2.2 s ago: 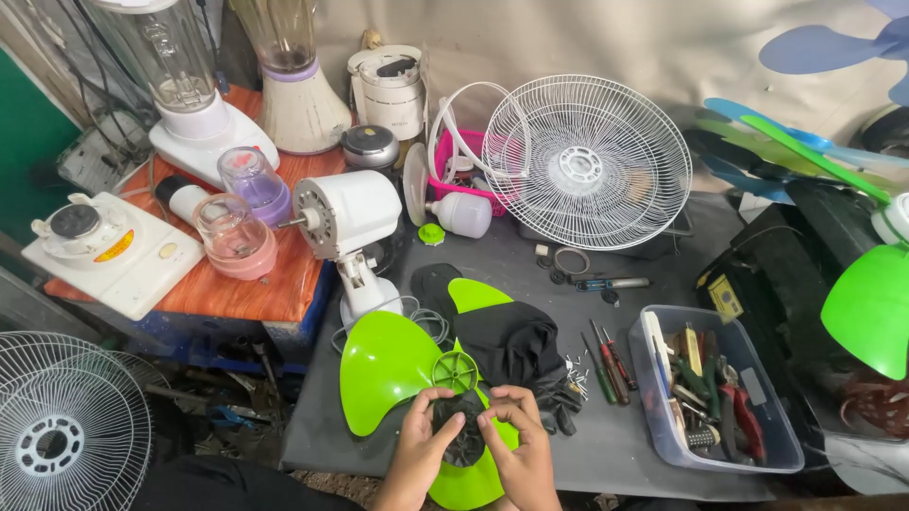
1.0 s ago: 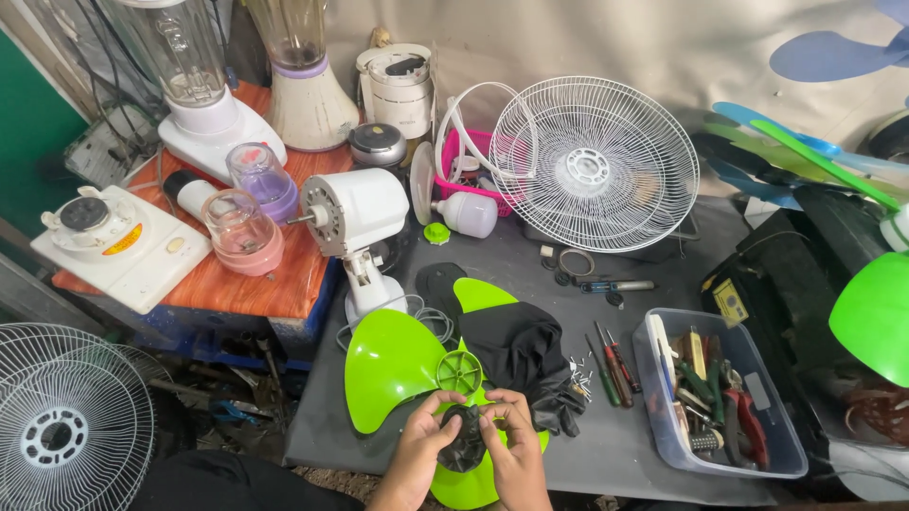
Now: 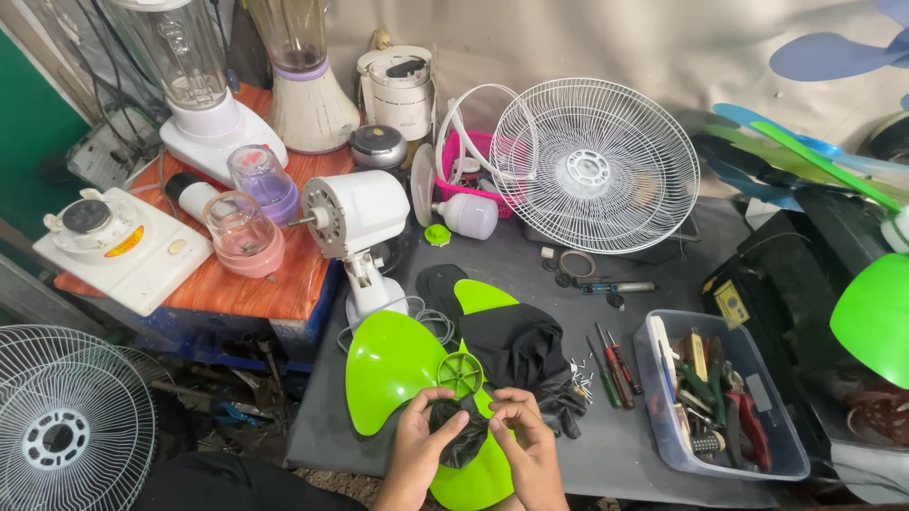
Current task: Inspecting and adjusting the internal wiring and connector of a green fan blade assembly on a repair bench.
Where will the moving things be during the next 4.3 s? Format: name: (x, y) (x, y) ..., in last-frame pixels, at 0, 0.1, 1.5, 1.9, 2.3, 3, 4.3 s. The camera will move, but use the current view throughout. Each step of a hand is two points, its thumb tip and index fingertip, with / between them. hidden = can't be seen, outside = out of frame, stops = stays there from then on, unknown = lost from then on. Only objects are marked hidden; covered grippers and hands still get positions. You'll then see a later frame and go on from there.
black rubber glove: (459, 433) (457, 429) (469, 416) (465, 421) stops
right hand: (493, 418)/(491, 424) (499, 414)/(492, 419) (484, 421)/(485, 430) (480, 428)/(484, 434) (475, 427)/(479, 434) (480, 429)/(489, 433) (491, 413)/(501, 443)

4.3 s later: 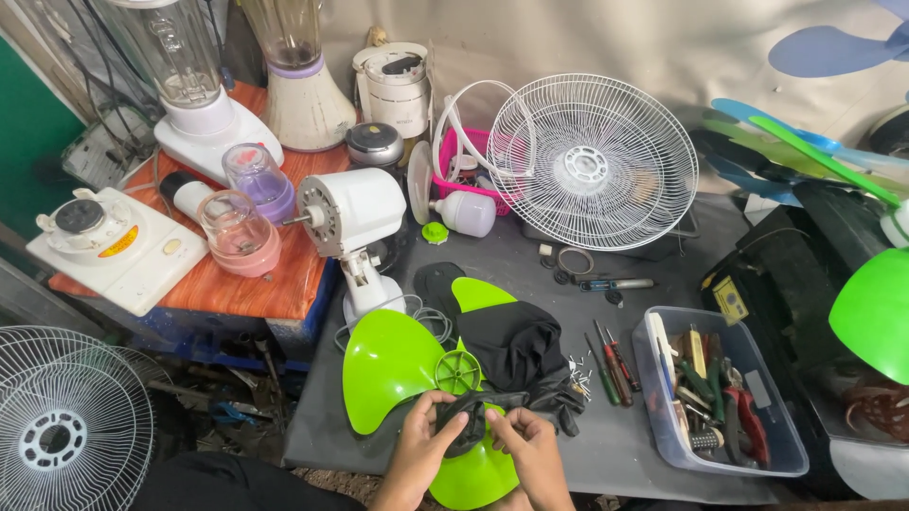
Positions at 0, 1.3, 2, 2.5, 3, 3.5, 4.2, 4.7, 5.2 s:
left hand: (466, 411)/(459, 405) (470, 412)/(467, 414) (468, 412)/(465, 423) (474, 420)/(471, 424) (483, 424)/(481, 431) (483, 429)/(484, 430) (470, 421)/(474, 424) (458, 410)/(460, 415) (452, 408)/(454, 409)
right hand: (488, 412)/(499, 441) (483, 420)/(485, 429) (484, 425)/(476, 423) (480, 425)/(477, 429) (481, 427)/(477, 427) (487, 425)/(486, 440) (483, 432)/(479, 430) (489, 424)/(487, 432) (499, 424)/(504, 432)

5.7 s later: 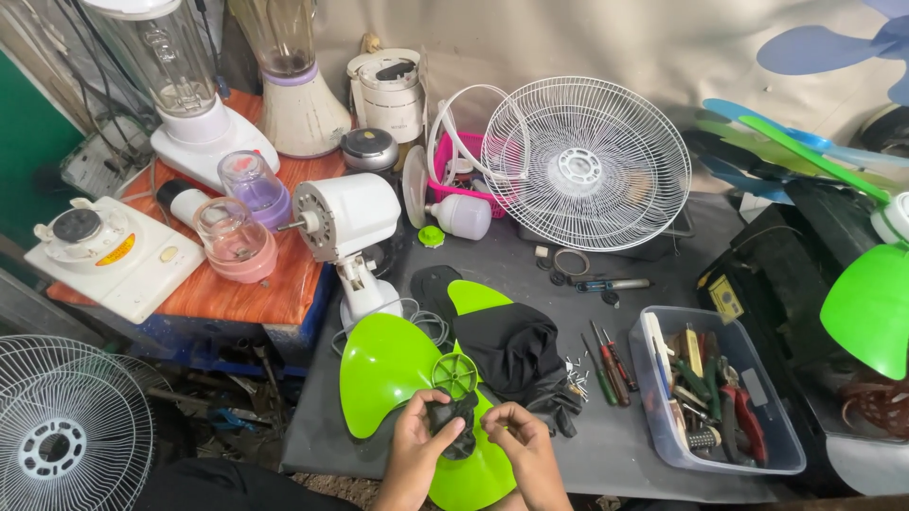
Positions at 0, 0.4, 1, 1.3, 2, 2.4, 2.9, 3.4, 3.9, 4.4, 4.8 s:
left hand: (463, 419)/(449, 403) (456, 408)/(447, 387) (466, 413)/(430, 374) (458, 408)/(433, 368) (459, 401)/(439, 367) (462, 410)/(430, 370) (467, 413)/(449, 377) (463, 412)/(441, 375) (457, 408)/(433, 372) (453, 416)/(438, 385) (455, 411)/(426, 370)
right hand: (488, 420)/(485, 427) (481, 427)/(481, 424) (478, 424)/(481, 425) (476, 427)/(483, 423) (474, 429)/(480, 433) (473, 424)/(479, 415) (477, 423)/(479, 419) (479, 425)/(481, 422) (475, 426)/(480, 406) (476, 427)/(477, 418) (496, 410)/(490, 404)

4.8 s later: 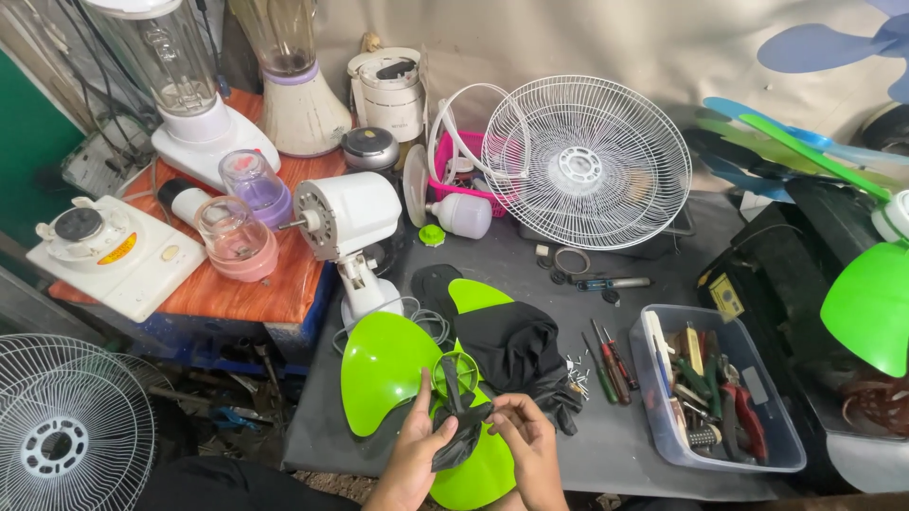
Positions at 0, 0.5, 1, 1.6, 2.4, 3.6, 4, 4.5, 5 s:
left hand: (456, 411)/(427, 371) (456, 412)/(433, 370) (453, 413)/(446, 372) (453, 413)/(433, 369) (466, 414)/(461, 389) (474, 416)/(467, 391) stops
right hand: (497, 411)/(492, 405) (492, 415)/(490, 421) (496, 412)/(494, 418) (491, 417)/(491, 417) (481, 424)/(479, 425) (484, 419)/(484, 436) (483, 420)/(484, 434) (482, 422)/(482, 434) (482, 427)/(483, 439)

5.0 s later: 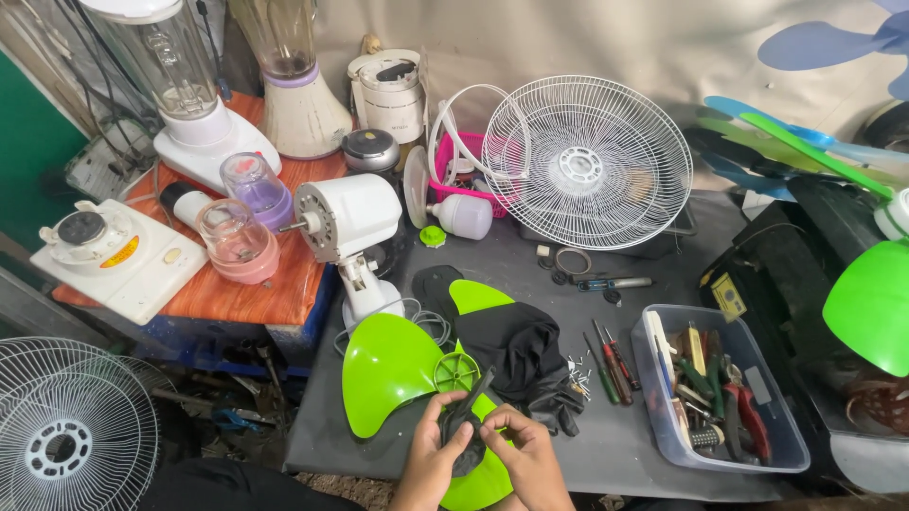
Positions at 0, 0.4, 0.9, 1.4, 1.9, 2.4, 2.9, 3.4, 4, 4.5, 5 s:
left hand: (473, 418)/(470, 396) (470, 422)/(468, 394) (468, 416)/(462, 386) (459, 417)/(426, 376) (467, 408)/(435, 375) (456, 406)/(450, 380) (476, 414)/(462, 380) (483, 422)/(466, 377) (468, 418)/(468, 391) stops

